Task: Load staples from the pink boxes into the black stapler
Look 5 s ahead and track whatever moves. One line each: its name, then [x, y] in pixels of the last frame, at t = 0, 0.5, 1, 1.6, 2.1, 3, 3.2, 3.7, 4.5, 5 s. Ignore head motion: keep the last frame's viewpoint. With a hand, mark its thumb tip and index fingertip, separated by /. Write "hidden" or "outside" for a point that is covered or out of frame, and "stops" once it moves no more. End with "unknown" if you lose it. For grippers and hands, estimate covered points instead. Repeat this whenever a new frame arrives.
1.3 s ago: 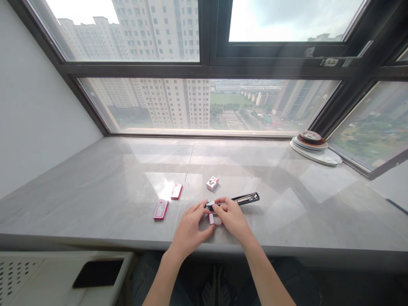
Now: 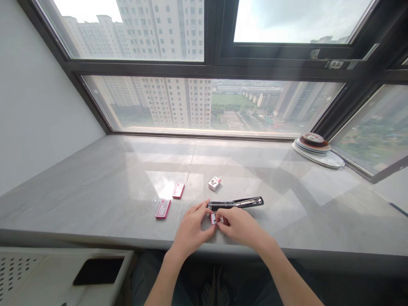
black stapler: [235, 204] [236, 204] [238, 204] [219, 201] [223, 202] [236, 201] [216, 203] [175, 198] stops
pink staple box: [218, 219] [227, 219] [226, 218] [229, 221] [171, 209] hidden hidden hidden [167, 206] [167, 206]
pink staple box: [178, 190] [178, 190] [178, 190] [178, 190] [178, 190] [208, 184] [200, 191] [186, 191] [164, 191] [164, 191]
small white patterned box: [215, 183] [215, 183] [215, 183] [215, 183] [215, 183] [216, 185] [207, 192] [195, 191] [172, 190] [172, 190]
left hand: [212, 225]/[215, 214] [210, 216]/[209, 218] [224, 217]/[224, 209] [231, 225]/[230, 220] [179, 208]/[175, 209] [219, 196]/[221, 186] [208, 204]/[211, 194] [169, 200]/[173, 191] [222, 211]/[221, 195] [223, 212]/[220, 195]
right hand: [222, 222]/[222, 225] [243, 216]/[245, 224] [261, 209]/[259, 201] [221, 205]/[223, 202] [225, 204]/[227, 201] [236, 199]/[233, 198] [217, 204]/[213, 202] [176, 201]/[173, 201] [239, 210]/[240, 195] unknown

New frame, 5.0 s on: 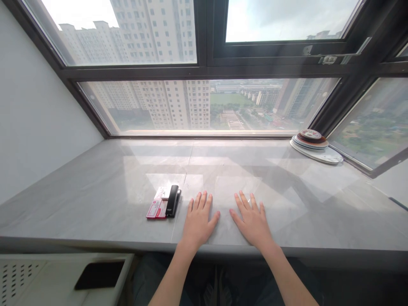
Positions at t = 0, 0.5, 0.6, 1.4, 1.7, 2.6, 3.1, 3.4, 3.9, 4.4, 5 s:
black stapler: [173, 201] [173, 201] [173, 201] [173, 201] [173, 201] [196, 198] [222, 196] [230, 197] stops
pink staple box: [161, 209] [161, 209] [161, 209] [161, 209] [161, 209] [161, 209] [161, 209] [161, 209] [201, 221] [231, 217] [224, 216]
left hand: [218, 212]/[215, 196] [218, 213]/[215, 196] [218, 213]/[215, 196] [217, 213]/[214, 197] [217, 212]/[214, 196] [209, 221]/[213, 216] [218, 219]/[218, 203] [206, 213]/[204, 199] [199, 227]/[203, 214] [220, 224]/[221, 206] [220, 225]/[222, 208]

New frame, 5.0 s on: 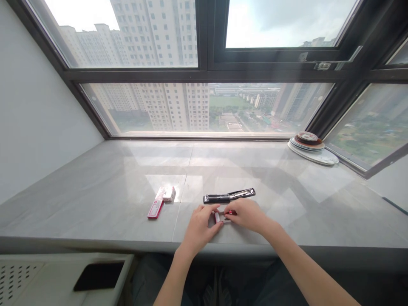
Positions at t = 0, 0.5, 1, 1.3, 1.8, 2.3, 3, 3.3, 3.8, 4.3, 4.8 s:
black stapler: [229, 196] [229, 196] [229, 196] [231, 200] [232, 203] [232, 204] [223, 201] [242, 202] [228, 208] stops
pink staple box: [224, 215] [234, 216] [232, 219] [228, 218] [228, 218] [228, 218] [228, 218] [225, 216] [220, 211] [220, 217] [220, 217]
pink staple box: [155, 209] [155, 209] [155, 209] [155, 209] [155, 209] [155, 209] [155, 209] [155, 209] [155, 209] [169, 212] [220, 213]
strip of silver staples: hidden [237, 212] [231, 217] [216, 206] [216, 206] hidden hidden hidden hidden hidden hidden
left hand: [221, 223]/[223, 207] [221, 220]/[221, 206] [213, 206]/[211, 201] [213, 210]/[211, 203] [212, 214]/[211, 207] [212, 213]/[212, 206] [205, 212]/[214, 205] [215, 224]/[237, 215] [216, 222]/[217, 198] [172, 219]/[169, 204] [221, 224]/[220, 205]
right hand: [229, 215]/[229, 219] [244, 213]/[241, 211] [232, 222]/[229, 216] [223, 208]/[221, 208] [221, 207]/[223, 208] [252, 200]/[250, 197] [226, 203]/[226, 201] [239, 197]/[240, 197] [231, 201]/[230, 196] [229, 204]/[230, 198] [229, 204]/[228, 200]

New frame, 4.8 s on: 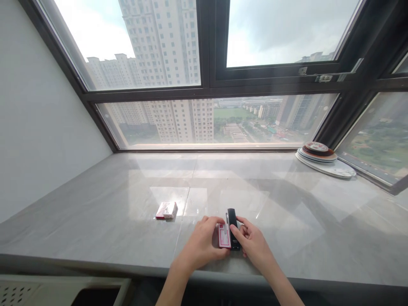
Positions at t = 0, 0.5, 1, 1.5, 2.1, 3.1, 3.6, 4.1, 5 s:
black stapler: [233, 229] [232, 229] [232, 230] [234, 230] [232, 227] [314, 216] stops
pink staple box: [161, 211] [161, 211] [196, 238] [225, 236] [222, 234] [309, 225] [304, 223] stops
small white patterned box: [171, 210] [171, 210] [171, 210] [171, 210] [221, 214] [295, 203] [291, 206] stops
left hand: [225, 250]/[224, 226] [163, 204]/[170, 196] [196, 250]/[196, 229] [211, 231]/[206, 210] [219, 209]/[221, 214] [303, 202]/[288, 204] [219, 232]/[220, 220] [218, 237]/[215, 215] [218, 236]/[215, 215]
right hand: [234, 226]/[233, 220] [234, 226]/[234, 218] [233, 227]/[233, 220] [239, 230]/[239, 220] [226, 251]/[226, 224] [316, 238]/[307, 217] [244, 239]/[242, 216] [235, 233]/[237, 214] unknown

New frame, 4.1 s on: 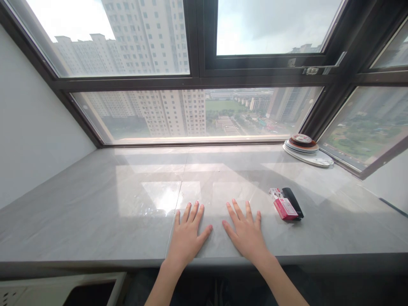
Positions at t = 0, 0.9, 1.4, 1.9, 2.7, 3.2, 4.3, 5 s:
black stapler: [293, 203] [293, 203] [293, 203] [293, 203] [292, 202] [221, 207] [233, 213] [235, 214]
pink staple box: [215, 237] [215, 237] [215, 237] [215, 237] [215, 237] [215, 237] [215, 237] [204, 220]
pink staple box: [286, 209] [286, 209] [286, 209] [286, 209] [285, 209] [212, 212] [159, 217] [155, 226]
small white patterned box: [276, 194] [276, 194] [276, 194] [276, 194] [276, 193] [212, 197] [203, 197] [203, 197]
left hand: [209, 227]/[206, 206] [209, 226]/[206, 206] [209, 226]/[206, 208] [208, 223]/[202, 204] [208, 223]/[203, 205] [203, 217]/[199, 203] [165, 214]/[157, 216] [207, 223]/[202, 214]

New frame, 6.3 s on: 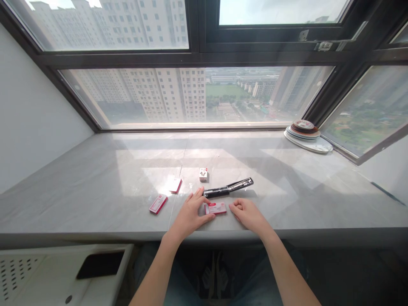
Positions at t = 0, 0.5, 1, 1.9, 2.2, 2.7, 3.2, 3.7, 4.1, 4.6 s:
black stapler: [228, 189] [227, 188] [230, 188] [228, 188] [228, 188] [226, 188] [213, 188] [213, 189] [220, 191] [221, 192]
pink staple box: [216, 208] [219, 207] [214, 208] [216, 205] [218, 205] [219, 206] [219, 207] [163, 205] hidden hidden
left hand: [214, 216]/[213, 206] [209, 213]/[209, 203] [211, 214]/[211, 201] [204, 209]/[204, 204] [207, 204]/[207, 211] [213, 201]/[214, 197] [221, 212]/[221, 202] [170, 204]/[165, 205] [185, 196]/[179, 179] [205, 189]/[206, 179]
right hand: [228, 205]/[231, 212] [231, 204]/[234, 209] [212, 192]/[213, 193] [227, 202]/[227, 205] [228, 203]/[231, 210] [236, 184]/[234, 180] [215, 191]/[219, 187] [215, 191]/[219, 187] [218, 191]/[217, 187] [220, 189]/[217, 190]

